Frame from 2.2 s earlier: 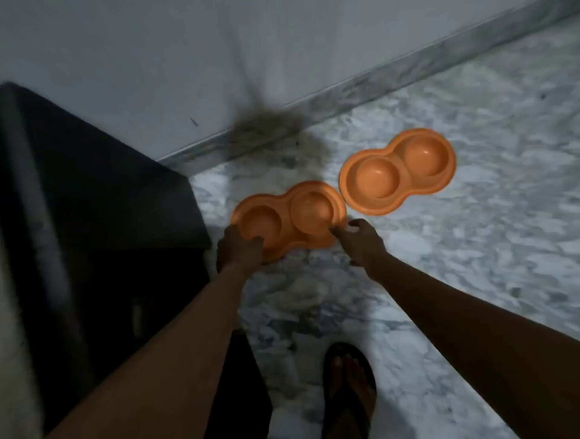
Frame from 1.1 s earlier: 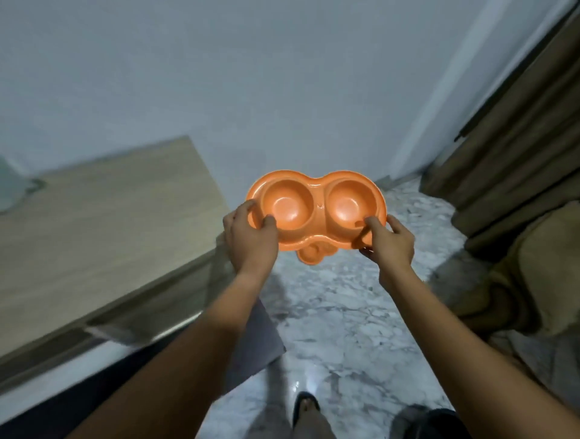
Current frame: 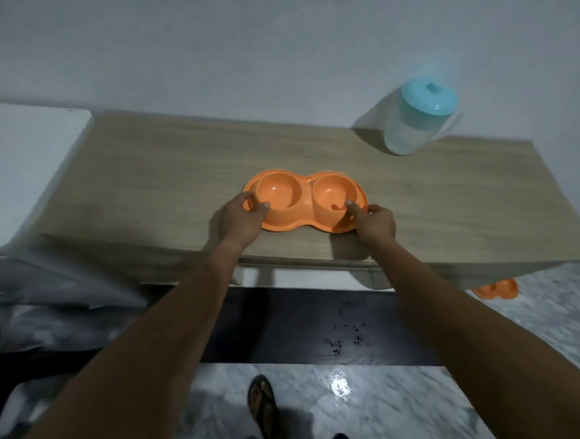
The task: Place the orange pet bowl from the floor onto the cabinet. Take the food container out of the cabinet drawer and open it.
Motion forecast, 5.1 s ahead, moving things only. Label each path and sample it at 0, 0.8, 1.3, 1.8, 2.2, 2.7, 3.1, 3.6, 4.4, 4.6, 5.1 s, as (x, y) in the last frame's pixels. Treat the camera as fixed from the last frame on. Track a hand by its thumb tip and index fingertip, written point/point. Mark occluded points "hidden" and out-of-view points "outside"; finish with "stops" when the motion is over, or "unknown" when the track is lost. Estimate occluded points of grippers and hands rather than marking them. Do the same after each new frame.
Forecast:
clear plastic food container: hidden hidden hidden (263, 269) (258, 321) (188, 308) (135, 201) (133, 173) (129, 169) (127, 168) (98, 157)
clear container lid with blue rim: hidden hidden hidden (270, 254) (267, 292) (219, 254) (179, 194) (181, 177) (180, 174) (179, 174) (172, 154)
left hand: (267, 199)/(250, 189) (228, 240)/(215, 218) (256, 291)/(256, 272) (249, 260)/(249, 260) (243, 298)/(242, 295) (191, 255)/(175, 257) (155, 191)/(152, 191) (162, 183)/(167, 178) (192, 169)/(193, 176) (191, 168)/(192, 172) (182, 138)/(177, 130)
right hand: (351, 197)/(359, 208) (283, 289)/(292, 282) (279, 280)/(288, 272) (278, 261)/(289, 244) (284, 317)/(295, 280) (263, 258)/(261, 238) (218, 198)/(223, 198) (219, 174)/(234, 171) (192, 192)/(191, 201) (193, 189)/(197, 202) (199, 179)/(198, 193)

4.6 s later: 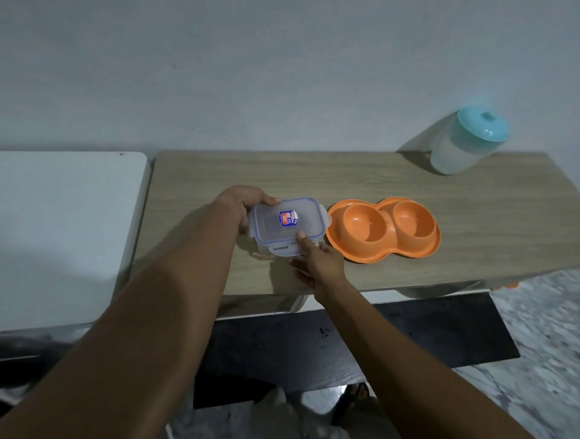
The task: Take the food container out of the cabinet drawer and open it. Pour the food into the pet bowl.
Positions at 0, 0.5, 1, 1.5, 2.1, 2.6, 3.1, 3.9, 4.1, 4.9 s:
clear plastic food container: (288, 231) (295, 231) (295, 231) (290, 201) (415, 204) (468, 201) (479, 192) (459, 191) (456, 192) (451, 192)
clear container lid with blue rim: (288, 220) (296, 205) (293, 260) (285, 255) stops
left hand: (281, 210)/(280, 212) (290, 185)/(285, 178) (295, 246)/(294, 239) (261, 211)/(263, 209) (362, 201)/(368, 197) (379, 259)/(355, 216) (385, 253)/(357, 211) (379, 251)/(350, 212) stops
right hand: (297, 232)/(298, 245) (305, 223)/(304, 237) (320, 257)/(320, 251) (309, 256)/(327, 245) (425, 208)/(413, 206) (462, 207)/(475, 189) (458, 194)/(465, 164) (438, 200)/(454, 162) (437, 200)/(453, 163) (437, 200)/(451, 166)

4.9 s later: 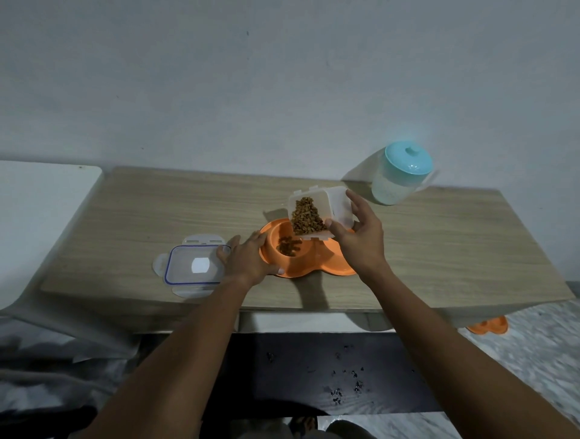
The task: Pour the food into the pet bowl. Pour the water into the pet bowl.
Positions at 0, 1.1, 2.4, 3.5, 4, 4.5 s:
orange double pet bowl: (315, 248) (315, 248) (333, 243) (320, 241) stops
clear plastic food container: (320, 213) (300, 194) (273, 188) stops
water pitcher with blue lid: (401, 173) (401, 173) (401, 173) (399, 183) (398, 199) (393, 229)
left hand: (286, 270)/(267, 229) (287, 270)/(263, 231) (336, 264)/(301, 217) (332, 265)/(300, 216) (316, 267)/(284, 218) (313, 267)/(279, 224)
right hand: (324, 222)/(343, 192) (318, 195)/(317, 195) (380, 210)/(383, 206) (419, 169)/(413, 189) (419, 182)/(433, 209) (399, 208)/(425, 230)

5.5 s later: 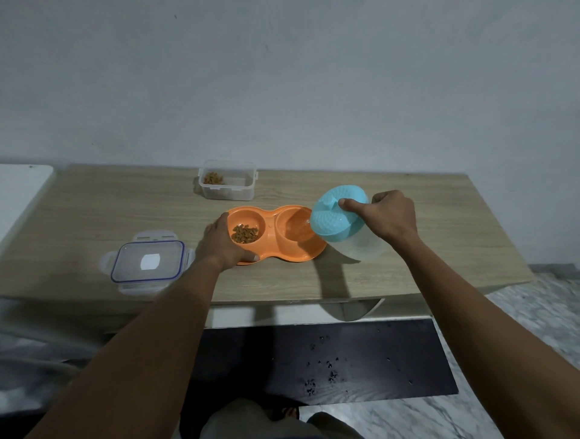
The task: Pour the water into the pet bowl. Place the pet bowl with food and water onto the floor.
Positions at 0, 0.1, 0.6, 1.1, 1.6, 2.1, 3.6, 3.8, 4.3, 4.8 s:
orange double pet bowl: (271, 233) (271, 233) (271, 233) (271, 233) (271, 233) (271, 233) (269, 233) (269, 233) (296, 234) (494, 264)
water pitcher with blue lid: (349, 223) (349, 222) (352, 222) (354, 221) (356, 213) (320, 163) (301, 162) stops
left hand: (261, 260)/(233, 217) (262, 260)/(232, 216) (261, 260)/(235, 217) (260, 261)/(235, 218) (265, 256)/(234, 219) (268, 250)/(245, 217) (230, 230)/(217, 233) (229, 227)/(222, 229) (252, 225)/(244, 216) (452, 251)/(427, 237)
right hand: (342, 199)/(367, 220) (343, 199)/(367, 220) (345, 198)/(370, 219) (348, 196)/(376, 217) (361, 188)/(382, 215) (331, 146)/(353, 169) (314, 231)/(318, 241) (313, 233)/(317, 246) (345, 241)/(352, 249) (572, 279)/(565, 286)

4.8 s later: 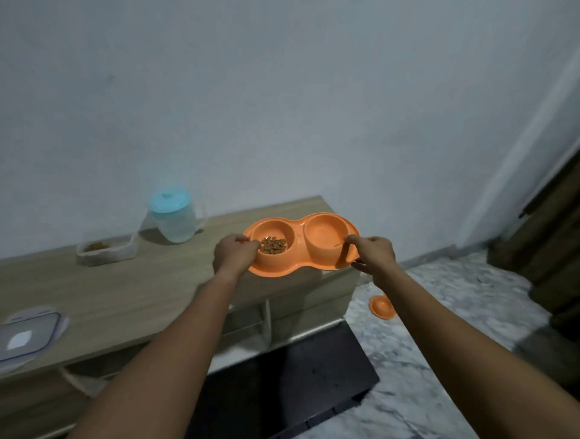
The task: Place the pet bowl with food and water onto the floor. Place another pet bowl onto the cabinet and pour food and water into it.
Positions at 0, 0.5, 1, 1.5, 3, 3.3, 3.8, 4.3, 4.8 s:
orange double pet bowl: (301, 243) (429, 221) (434, 229) (375, 288) (358, 316) stops
orange double pet bowl: (387, 305) (387, 305) (387, 305) (387, 305) (392, 302) (396, 302) (411, 261) (447, 197) (361, 213)
left hand: (260, 241)/(250, 237) (397, 213)/(384, 208) (410, 227)/(396, 221) (360, 295)/(351, 290) (384, 304)/(373, 304) (384, 304)/(379, 299) (397, 255)/(389, 257) (426, 184)/(407, 181) (333, 216)/(321, 212)
right hand: (345, 238)/(353, 246) (472, 226)/(476, 235) (468, 232)/(472, 235) (393, 286)/(395, 288) (404, 297)/(412, 300) (408, 296)/(413, 297) (430, 259)/(436, 260) (475, 200)/(482, 202) (383, 214)/(387, 215)

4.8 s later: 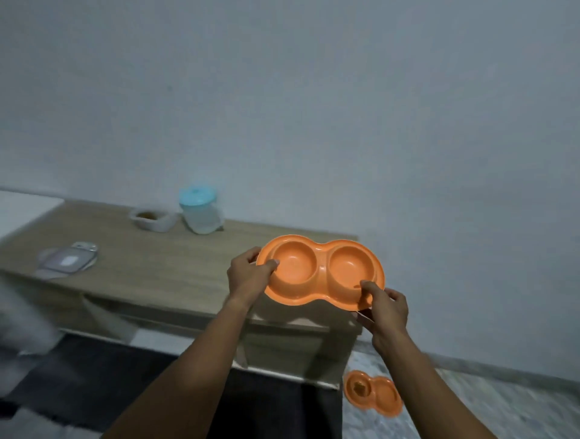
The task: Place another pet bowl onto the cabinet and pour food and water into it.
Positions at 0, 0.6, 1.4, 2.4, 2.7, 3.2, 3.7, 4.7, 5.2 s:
orange double pet bowl: (322, 271) (138, 250) (129, 240) (112, 232) (112, 237) (110, 244) stops
clear plastic food container: (154, 219) (154, 219) (154, 219) (153, 215) (148, 214) (137, 222) (128, 223) (124, 224) (123, 223)
left hand: (278, 262)/(270, 252) (123, 244)/(123, 238) (120, 244)/(122, 243) (119, 244)/(108, 241) (117, 246)/(103, 250) (115, 247)/(114, 251) (117, 249)/(114, 249) (114, 247)/(110, 248) (114, 247)/(109, 248)
right hand: (359, 284)/(377, 289) (189, 268)/(206, 278) (171, 246)/(193, 248) (160, 216)/(158, 219) (151, 219)/(153, 222) (138, 224)/(148, 224) (120, 226)/(134, 221) (117, 229)/(127, 230) (117, 229)/(126, 229)

